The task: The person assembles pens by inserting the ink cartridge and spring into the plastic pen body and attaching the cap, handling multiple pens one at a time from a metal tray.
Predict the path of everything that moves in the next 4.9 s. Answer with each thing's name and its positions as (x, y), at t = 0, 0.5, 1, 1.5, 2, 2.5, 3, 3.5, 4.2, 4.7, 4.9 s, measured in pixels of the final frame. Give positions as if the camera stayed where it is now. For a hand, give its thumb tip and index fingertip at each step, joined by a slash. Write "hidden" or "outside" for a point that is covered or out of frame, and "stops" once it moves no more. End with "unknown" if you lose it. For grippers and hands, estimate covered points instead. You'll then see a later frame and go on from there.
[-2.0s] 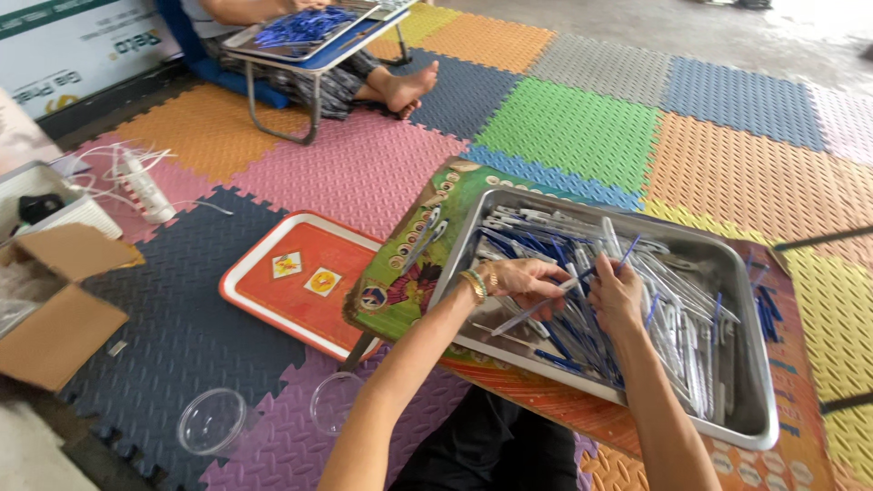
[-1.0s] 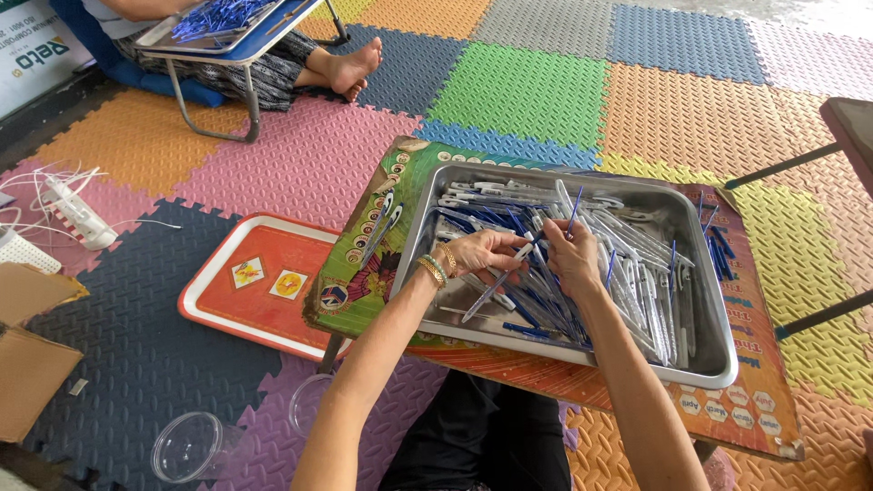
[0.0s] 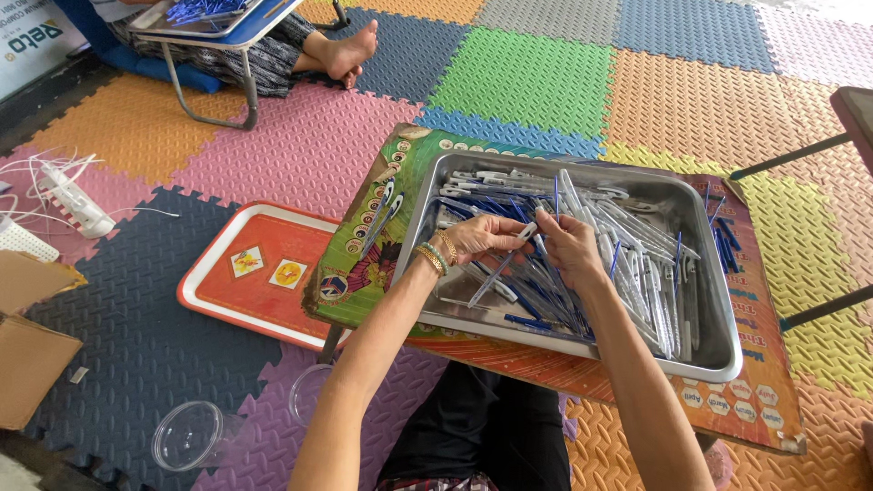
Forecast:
left hand: (523, 244)/(536, 232) (521, 241)/(532, 229) (524, 248)/(531, 237) (521, 241)/(529, 237) (521, 250)/(529, 235) (523, 255)/(531, 233) (520, 262)/(533, 233) (516, 262)/(530, 232) (516, 261)/(531, 235) (513, 259)/(528, 231) (516, 266)/(533, 231)

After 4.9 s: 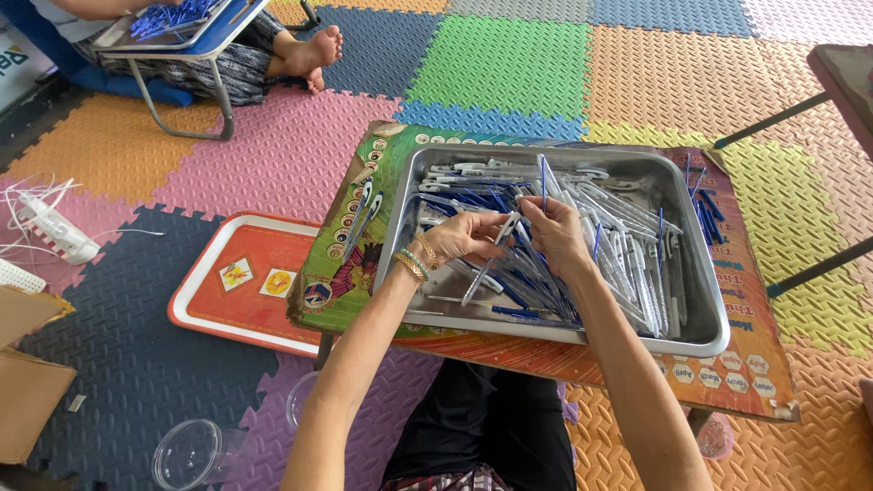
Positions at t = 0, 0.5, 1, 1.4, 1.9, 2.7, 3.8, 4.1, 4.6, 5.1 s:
blue ink refill: (543, 185) (549, 183) (575, 175) (567, 179) (540, 186) (580, 169) (539, 185) (527, 190) stops
right hand: (524, 200)/(522, 200) (528, 199)/(527, 191) (546, 186)/(545, 181) (541, 187)/(539, 188) (527, 201)/(525, 204) (564, 179)/(562, 186) (521, 203)/(528, 205) (513, 209)/(518, 213) (514, 210)/(519, 218) (509, 206)/(515, 209)

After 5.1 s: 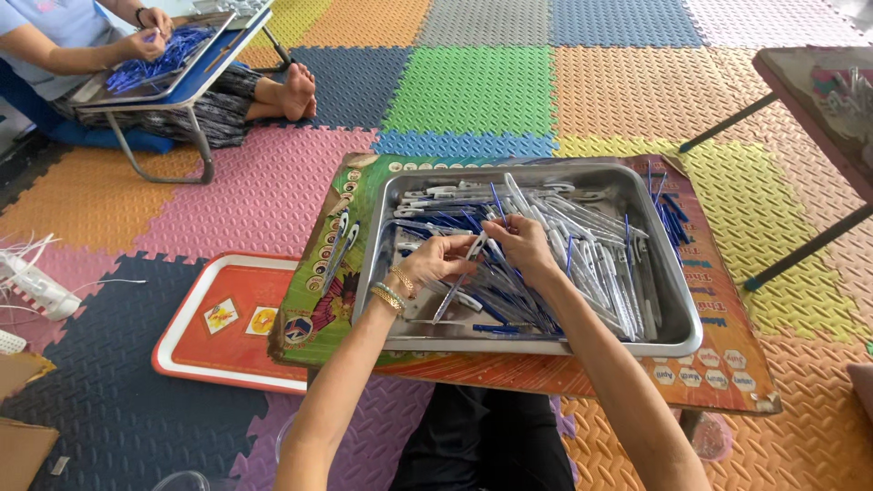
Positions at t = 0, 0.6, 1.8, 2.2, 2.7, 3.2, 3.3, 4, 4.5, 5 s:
left hand: (481, 268)/(486, 241) (482, 270)/(490, 247) (484, 276)/(493, 252) (480, 277)/(491, 251) (484, 274)/(493, 251) (479, 283)/(489, 256) (478, 283)/(489, 254) (475, 280)/(484, 256) (477, 283)/(484, 261) (477, 279)/(488, 264)

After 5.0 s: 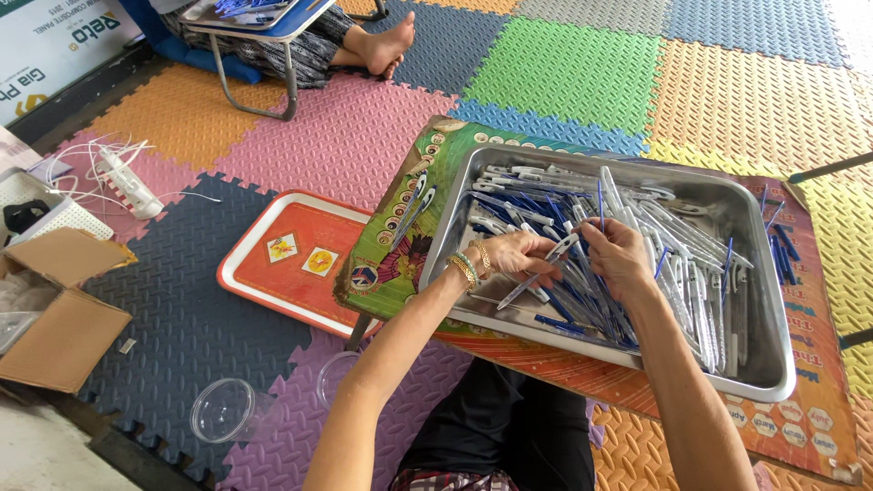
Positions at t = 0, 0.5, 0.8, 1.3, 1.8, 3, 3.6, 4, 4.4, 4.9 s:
clear pen with white clip: (537, 271) (538, 269) (538, 269) (536, 266) (538, 261) (531, 255) (525, 220) (555, 204) (508, 190) (518, 271)
blue ink refill: (602, 209) (620, 207) (620, 207) (622, 202) (626, 204) (636, 195) (589, 213) (604, 207) (667, 204) (642, 200)
left hand: (554, 272)/(568, 259) (556, 273)/(565, 259) (556, 270)/(565, 260) (554, 268)/(563, 257) (556, 263)/(563, 254) (555, 251)/(566, 253) (539, 228)/(544, 230) (566, 191)/(561, 200) (515, 191)/(514, 190) (541, 264)/(545, 241)
right hand: (585, 224)/(585, 225) (596, 220)/(597, 222) (598, 219)/(599, 222) (597, 217)/(598, 221) (601, 214)/(603, 220) (617, 206)/(608, 209) (580, 215)/(571, 237) (590, 221)/(583, 226) (644, 202)/(631, 221) (619, 208)/(615, 226)

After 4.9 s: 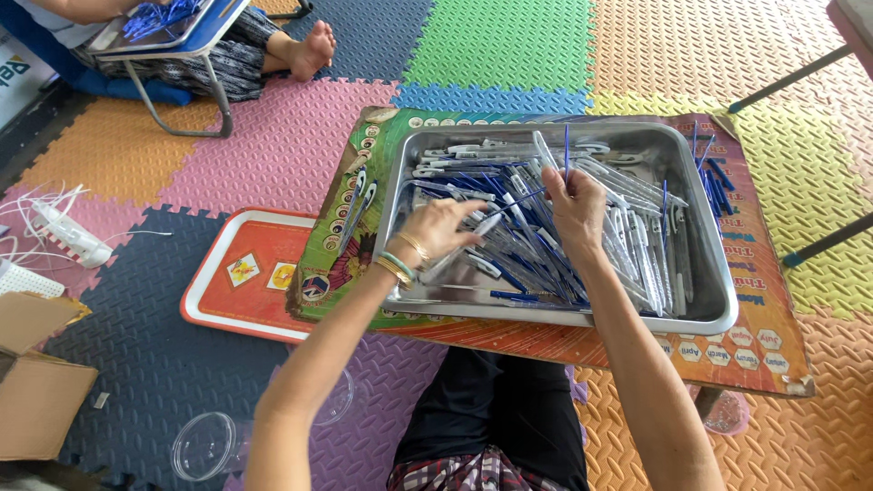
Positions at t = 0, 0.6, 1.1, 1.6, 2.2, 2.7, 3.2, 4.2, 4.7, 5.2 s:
blue ink refill: (566, 155) (556, 163) (491, 250) (489, 276) (491, 256) (495, 252) (498, 242) (553, 206) (543, 209) (542, 210)
clear pen with white clip: (359, 211) (359, 211) (359, 211) (359, 211) (359, 211) (362, 215) (364, 222) (471, 233) (473, 235) (475, 240)
left hand: (481, 237)/(483, 214) (437, 222)/(440, 220) (376, 216)/(378, 210) (418, 224)/(423, 207) (417, 194)/(435, 186) (369, 216)/(379, 209) (373, 224)/(382, 220) (487, 227)/(491, 200) (491, 232)/(493, 203) (493, 236)/(495, 209)
right hand: (546, 167)/(546, 186) (549, 176)/(557, 174) (485, 269)/(491, 243) (489, 297)/(500, 283) (489, 272)/(498, 262) (493, 264)/(500, 256) (499, 258)/(508, 261) (505, 210)/(512, 205) (490, 218)/(501, 212) (494, 219)/(502, 213)

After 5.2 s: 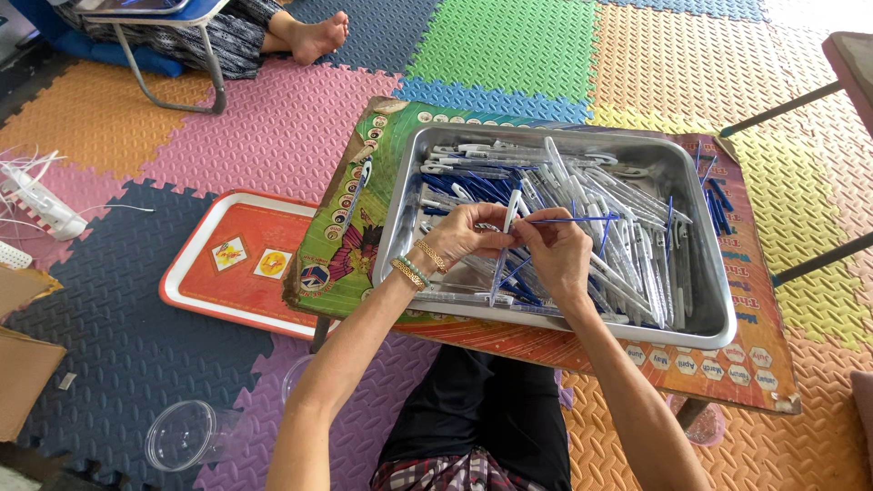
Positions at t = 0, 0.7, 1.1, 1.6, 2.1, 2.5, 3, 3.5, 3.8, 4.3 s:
blue ink refill: (569, 220) (569, 221) (563, 227) (570, 207) (564, 181) (564, 174) (559, 172) (575, 165) (562, 170) (585, 169)
right hand: (518, 225)/(527, 220) (515, 227)/(524, 221) (515, 226)/(523, 224) (560, 188)/(545, 184) (525, 188)/(524, 197) (529, 176)/(528, 172) (524, 179)/(526, 181) (531, 173)/(533, 174) (526, 177)/(526, 176) (545, 168)/(547, 172)

